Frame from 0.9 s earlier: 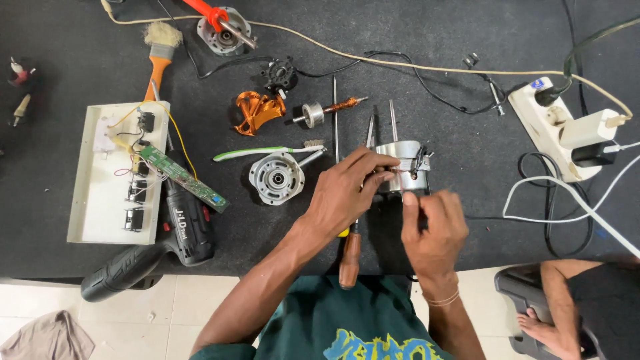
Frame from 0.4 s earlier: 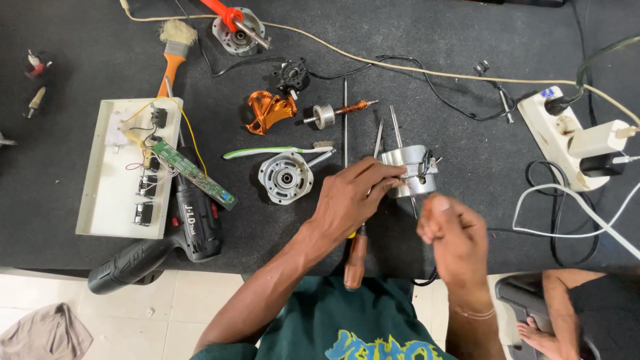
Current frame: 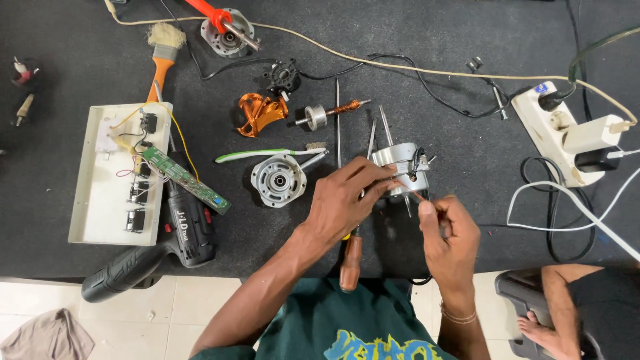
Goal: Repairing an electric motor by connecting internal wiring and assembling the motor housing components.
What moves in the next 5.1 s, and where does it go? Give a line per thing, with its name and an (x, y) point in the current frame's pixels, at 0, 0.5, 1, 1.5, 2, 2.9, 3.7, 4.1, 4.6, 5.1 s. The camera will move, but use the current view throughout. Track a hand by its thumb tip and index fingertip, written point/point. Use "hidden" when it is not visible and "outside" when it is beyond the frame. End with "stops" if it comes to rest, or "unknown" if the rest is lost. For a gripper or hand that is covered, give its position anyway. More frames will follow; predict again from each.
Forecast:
silver electric motor: (401, 169) (402, 169) (403, 170) (400, 171) (403, 173) (404, 172) (415, 163) stops
thin copper wire strand: (410, 190) (417, 176) (419, 181) (415, 183) (398, 214) (404, 186) (413, 185) (415, 197) (414, 183) (426, 195)
left hand: (393, 179)/(396, 174) (398, 176)/(395, 174) (397, 175)/(395, 177) (383, 185)/(379, 175) (404, 206)/(407, 214) (400, 216)/(405, 222) (400, 204)/(408, 205) (408, 229)/(416, 238) (416, 198)/(400, 188) (423, 215)/(424, 231)
right hand: (426, 204)/(425, 223) (436, 183)/(441, 177) (437, 185)/(445, 185) (446, 203)/(446, 198) (395, 242)/(390, 263) (383, 193)/(417, 150) (438, 157)/(437, 146) (440, 158)/(436, 148) (442, 160)/(440, 147) (446, 161)/(441, 149)

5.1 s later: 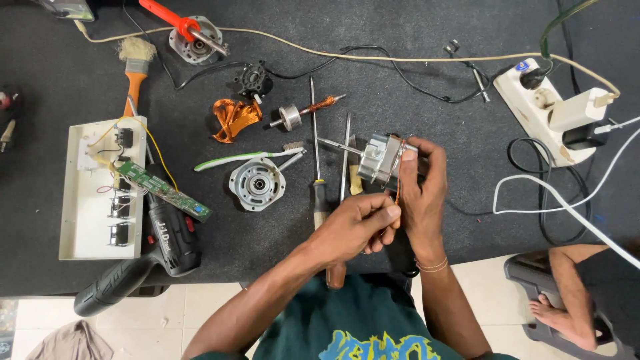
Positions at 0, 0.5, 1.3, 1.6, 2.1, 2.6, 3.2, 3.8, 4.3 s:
thin copper wire strand: (398, 188) (389, 182) (395, 188) (400, 192) (413, 187) (409, 189) (404, 195) (400, 205) (409, 212)
left hand: (396, 209)/(399, 225) (383, 200)/(373, 210) (382, 204)/(388, 206) (388, 208)/(396, 217) (412, 189)/(418, 187) (404, 185)/(410, 186) (396, 203)/(404, 194) (393, 212)/(398, 208) (397, 213)/(401, 209)
right hand: (413, 153)/(413, 140) (419, 145)/(413, 141) (404, 188)/(405, 185) (400, 206)/(398, 202) (413, 202)/(414, 204) (413, 199)/(416, 194) (406, 203)/(407, 202) (404, 203)/(402, 207) (415, 206)/(414, 205)

